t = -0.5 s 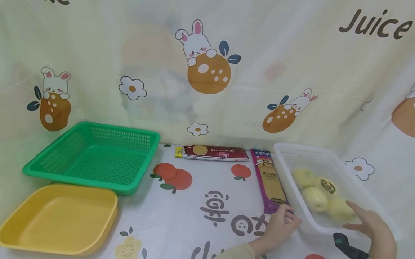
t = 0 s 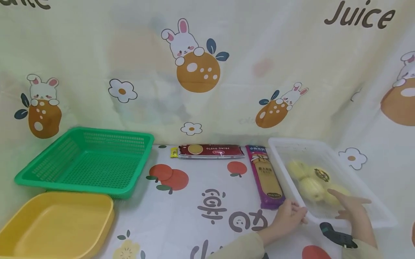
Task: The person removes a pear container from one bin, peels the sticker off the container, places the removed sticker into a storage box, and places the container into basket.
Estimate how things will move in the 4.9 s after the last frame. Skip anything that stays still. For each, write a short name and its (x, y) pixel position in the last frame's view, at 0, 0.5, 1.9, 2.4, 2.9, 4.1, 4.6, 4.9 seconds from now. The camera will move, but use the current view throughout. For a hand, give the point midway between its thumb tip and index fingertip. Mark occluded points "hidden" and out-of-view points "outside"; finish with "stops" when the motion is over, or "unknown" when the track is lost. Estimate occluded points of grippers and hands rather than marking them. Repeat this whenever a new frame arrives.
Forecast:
clear plastic container of pears: (318, 184) hidden hidden hidden (312, 175) hidden (309, 162) (294, 169)
round black and gold sticker: (322, 175) (322, 175) (322, 175) (322, 175) (322, 175) hidden (314, 152) (302, 161)
left hand: (307, 205) (310, 208) (308, 209) (308, 210) (307, 207) (310, 208) (286, 201) (247, 179)

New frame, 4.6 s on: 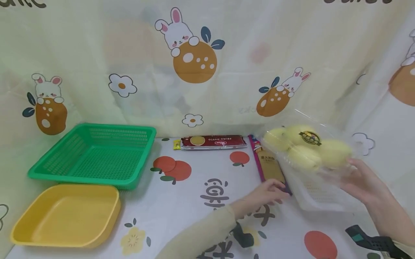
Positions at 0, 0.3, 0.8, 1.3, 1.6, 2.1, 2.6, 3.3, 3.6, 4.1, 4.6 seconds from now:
clear plastic container of pears: (309, 149) (292, 157) (255, 169) (227, 189) (219, 192) (214, 203) stops
round black and gold sticker: (310, 138) (296, 147) (259, 161) (229, 182) (221, 185) (215, 196) stops
left hand: (288, 189) (247, 169) (215, 161) (197, 181) (188, 188) (185, 199) stops
right hand: (340, 154) (329, 163) (294, 172) (263, 183) (260, 184) (253, 197) (253, 199) (254, 206) (255, 208) (256, 206) (242, 189)

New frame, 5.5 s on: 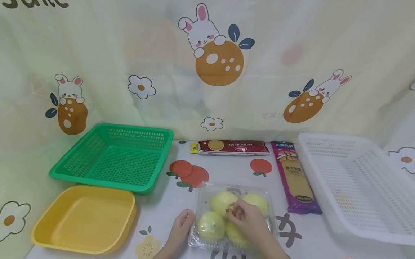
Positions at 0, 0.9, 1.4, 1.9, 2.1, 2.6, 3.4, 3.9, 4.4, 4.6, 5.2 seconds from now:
right hand: (235, 211) (234, 209) (233, 208) (232, 208) (232, 207) (232, 210) (238, 204) (241, 202) (243, 202) stops

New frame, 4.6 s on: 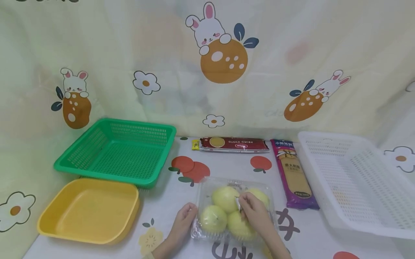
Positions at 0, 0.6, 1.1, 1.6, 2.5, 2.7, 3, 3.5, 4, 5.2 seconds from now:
round black and gold sticker: (239, 204) (241, 202) (244, 202) (251, 200) (244, 201) (238, 200) (224, 196) (195, 194) (177, 194) (133, 194)
left hand: (205, 206) (204, 206) (204, 205) (205, 206) (205, 206) (205, 206) (205, 206) (203, 207) (190, 209) (82, 216)
right hand: (244, 196) (246, 196) (252, 195) (265, 192) (258, 194) (253, 193) (239, 190) (210, 186) (194, 185) (153, 185)

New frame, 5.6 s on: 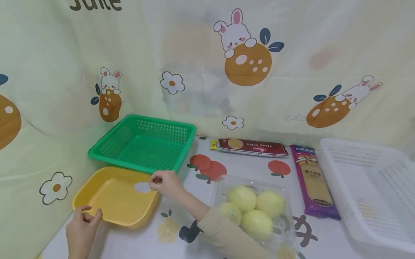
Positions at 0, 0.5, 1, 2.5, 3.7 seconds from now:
round black and gold sticker: (143, 187) (140, 204) (149, 199) (150, 193) (150, 193)
left hand: (105, 206) (105, 205) (106, 206) (158, 179) (212, 206)
right hand: (160, 183) (156, 194) (156, 193) (254, 194) (296, 221)

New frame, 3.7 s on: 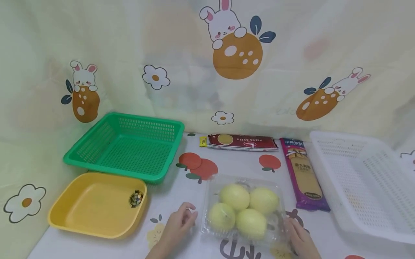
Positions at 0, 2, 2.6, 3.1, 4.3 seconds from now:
clear plastic container of pears: (244, 210) (242, 206) (235, 191) (206, 166) (132, 144)
left hand: (204, 208) (207, 210) (201, 179) (177, 154) (110, 143)
right hand: (289, 216) (289, 215) (282, 203) (253, 176) (173, 147)

